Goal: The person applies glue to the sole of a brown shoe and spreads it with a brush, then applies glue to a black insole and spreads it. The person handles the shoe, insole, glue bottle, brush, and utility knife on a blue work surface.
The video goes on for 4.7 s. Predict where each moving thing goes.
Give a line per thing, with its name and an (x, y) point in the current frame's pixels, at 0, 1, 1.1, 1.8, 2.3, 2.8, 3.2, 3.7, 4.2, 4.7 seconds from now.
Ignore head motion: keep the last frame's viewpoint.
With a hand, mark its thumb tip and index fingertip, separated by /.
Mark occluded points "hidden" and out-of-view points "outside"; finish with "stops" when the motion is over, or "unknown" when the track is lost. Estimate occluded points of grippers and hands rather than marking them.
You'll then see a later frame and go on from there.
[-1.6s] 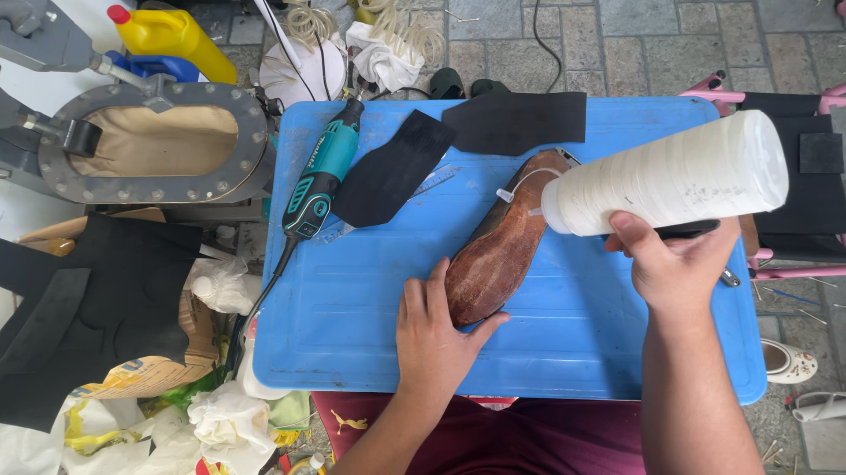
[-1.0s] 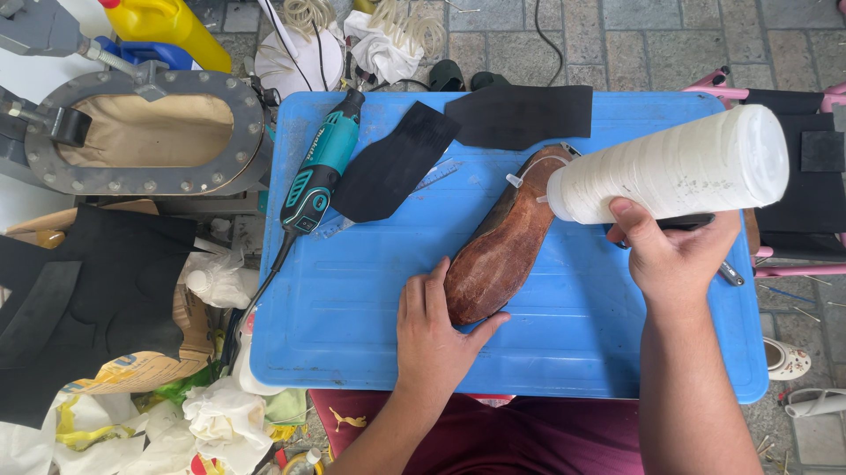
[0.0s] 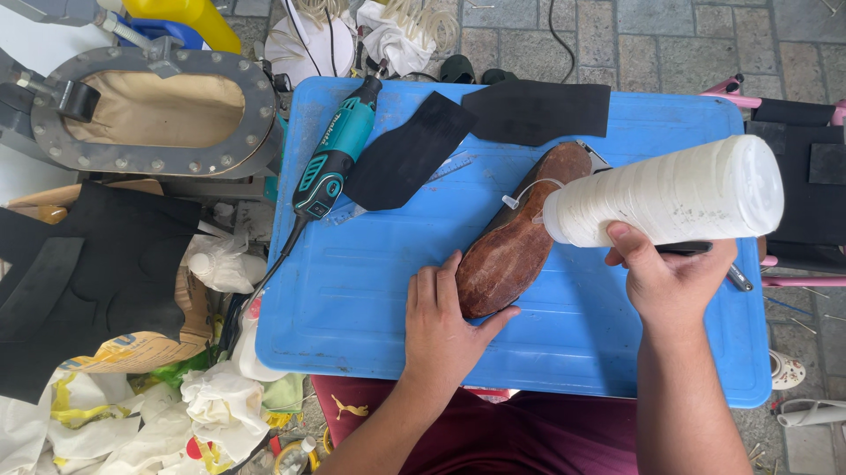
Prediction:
white plastic glue bottle: (665, 194) (589, 260) (602, 258) (685, 179) (736, 105) stops
brown shoe: (518, 235) (528, 221) (529, 222) (526, 235) stops
black glue brush: (681, 247) (621, 307) (629, 307) (657, 245) (683, 172) (650, 201) (651, 206) (575, 243) (589, 234) (558, 270)
right hand: (620, 221)/(643, 204) (553, 295)/(577, 256) (564, 290)/(588, 253) (685, 192)/(660, 187) (771, 130)/(652, 138) (735, 145)/(663, 151) (653, 205)/(644, 194) (569, 249)/(580, 224) (575, 236)/(582, 235) (550, 273)/(555, 248)

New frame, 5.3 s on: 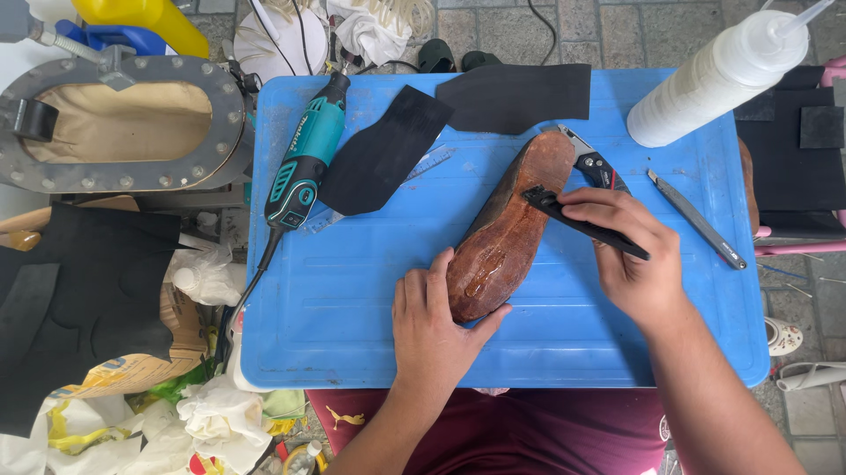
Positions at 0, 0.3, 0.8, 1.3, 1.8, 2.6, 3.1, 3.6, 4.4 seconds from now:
black glue brush: (584, 223) (609, 218) (620, 212) (557, 279) (527, 271) (542, 241) (546, 296) (509, 270) (527, 259)
right hand: (588, 230)/(575, 216) (613, 221)/(586, 211) (600, 215)/(593, 209) (541, 285)/(551, 279) (526, 280)/(538, 265) (524, 249)/(540, 242) (522, 296)/(533, 285) (503, 283)/(507, 264) (538, 273)/(523, 250)

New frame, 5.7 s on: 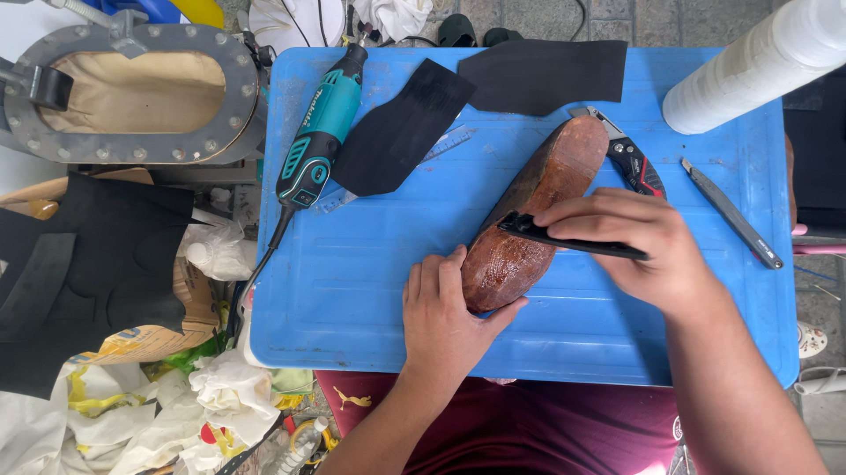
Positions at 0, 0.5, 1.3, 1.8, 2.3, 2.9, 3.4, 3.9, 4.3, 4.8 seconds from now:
brown shoe: (538, 206) (531, 209) (514, 221) (518, 213) (527, 219) (537, 215) (542, 213) (549, 217) (543, 215) (549, 239)
black glue brush: (572, 239) (553, 290) (523, 319) (540, 309) (551, 300) (604, 256) (640, 239) (645, 223) (714, 239) (647, 256)
left hand: (522, 305)/(462, 249) (521, 301)/(460, 246) (514, 297)/(457, 242) (513, 299)/(457, 240) (523, 302)/(460, 243) (523, 305)/(462, 245) (522, 307)/(462, 247) (523, 309)/(462, 249) (515, 304)/(457, 247) (504, 306)/(479, 258)
right hand: (572, 246)/(560, 231) (562, 298)/(544, 277) (538, 323)/(523, 305) (539, 322)/(518, 302) (571, 310)/(542, 288) (596, 262)/(583, 246) (629, 247)/(613, 233) (644, 228)/(626, 212) (690, 251)/(694, 230) (645, 247)/(622, 240)

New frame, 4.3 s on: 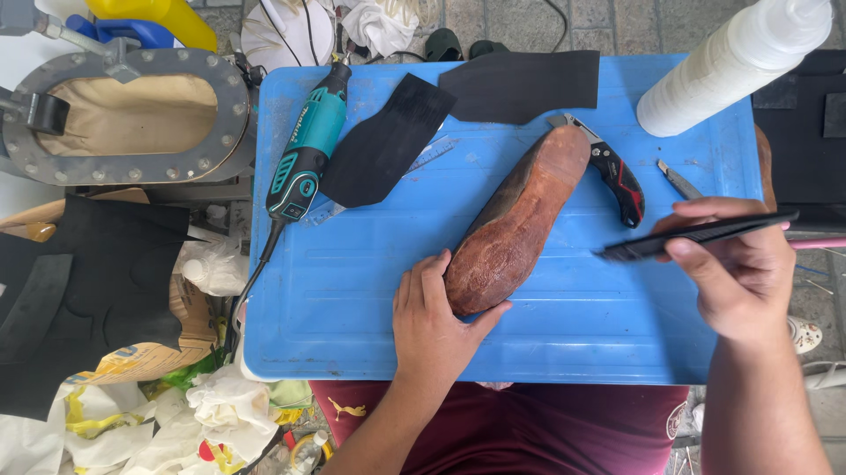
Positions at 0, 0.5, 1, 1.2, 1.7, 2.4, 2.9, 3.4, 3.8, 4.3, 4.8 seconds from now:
brown shoe: (520, 219) (523, 241) (523, 243) (522, 241) (524, 240) (522, 231) (519, 224) (553, 228) (553, 228) (548, 224) outside
black glue brush: (694, 235) (631, 253) (599, 285) (589, 279) (551, 289) (520, 332) (663, 241) (637, 275) (702, 269) outside (812, 432)
black and red folding utility knife: (612, 172) (612, 172) (612, 172) (612, 172) (612, 172) (612, 172) (612, 172) (612, 172) (612, 172) (612, 172) (673, 190)
left hand: (506, 306)/(446, 253) (494, 309)/(466, 262) (502, 307)/(486, 254) (504, 303)/(491, 245) (509, 307)/(488, 236) (507, 300)/(458, 231) (493, 299)/(436, 226) (507, 303)/(466, 212) (435, 310)/(385, 240) (478, 289)/(441, 174) (706, 409)/(823, 322)
right hand: (672, 247)/(674, 227) (630, 245)/(606, 239) (567, 292)/(562, 251) (560, 287)/(555, 231) (530, 305)/(509, 247) (523, 348)/(482, 297) (732, 224)/(668, 223) (679, 275)/(659, 263) (793, 289)/(736, 272) outside outside/(821, 364)

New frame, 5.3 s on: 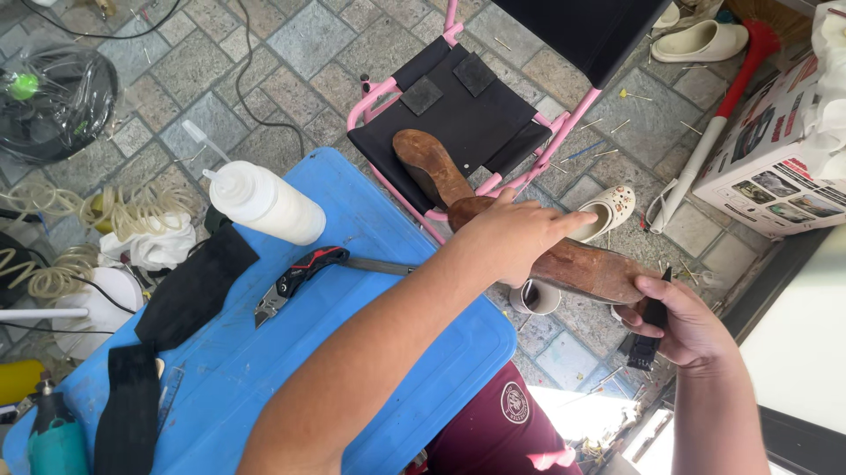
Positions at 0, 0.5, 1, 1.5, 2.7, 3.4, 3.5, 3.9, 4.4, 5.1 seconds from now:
brown shoe: (568, 264) (538, 146) (489, 112) stops
brown shoe: (431, 168) (431, 168) (431, 168) (459, 151) (319, 399) (314, 404) (312, 405) (299, 406) stops
black glue brush: (650, 323) (569, 237) (565, 143) hidden (368, 289) (359, 326) stops
slim grey craft knife: (381, 267) (381, 267) (381, 267) (381, 267) (381, 267) (388, 248) (399, 250) (313, 427) stops
left hand: (516, 272)/(592, 211) (520, 363)/(539, 324) (392, 392)/(382, 366) (391, 389)/(384, 365) (311, 449)/(280, 439) (315, 454)/(235, 418) (316, 455)/(236, 418) (307, 453)/(228, 427) stops
right hand: (645, 279)/(622, 287) (585, 176)/(581, 190) (526, 137)/(547, 146) (471, 177)/(503, 160) (352, 308)/(353, 282) (392, 261)/(374, 244) (402, 264)/(384, 245) (303, 448)/(285, 428) (296, 447)/(283, 428) (293, 444)/(282, 425)

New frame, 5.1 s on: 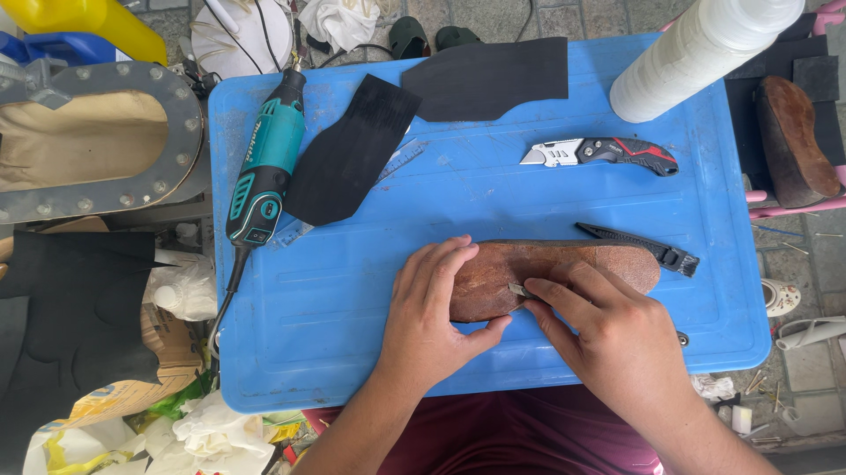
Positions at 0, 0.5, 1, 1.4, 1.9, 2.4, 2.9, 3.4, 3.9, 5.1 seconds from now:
brown shoe: (550, 276) (549, 275) (550, 276) (552, 276) (552, 277) (552, 277) (552, 278) (553, 278) (516, 279) (729, 141)
slim grey craft knife: (535, 298) (535, 298) (534, 298) (674, 336) (683, 334) (680, 335) (679, 335) (746, 241) (660, 209) (683, 231)
left hand: (506, 320)/(472, 247) (507, 320)/(472, 246) (507, 321)/(471, 247) (507, 320)/(471, 246) (508, 323)/(470, 245) (508, 321)/(470, 245) (509, 322)/(469, 244) (501, 322)/(508, 268) (473, 322)/(458, 258) (542, 263)/(549, 227)
right hand: (533, 307)/(535, 284) (534, 309)/(534, 287) (531, 309)/(530, 282) (530, 322)/(513, 281) (536, 314)/(522, 282) (533, 315)/(516, 282) (535, 309)/(522, 276) (716, 240)/(716, 210) (667, 227)/(668, 194) (715, 170)/(818, 152)

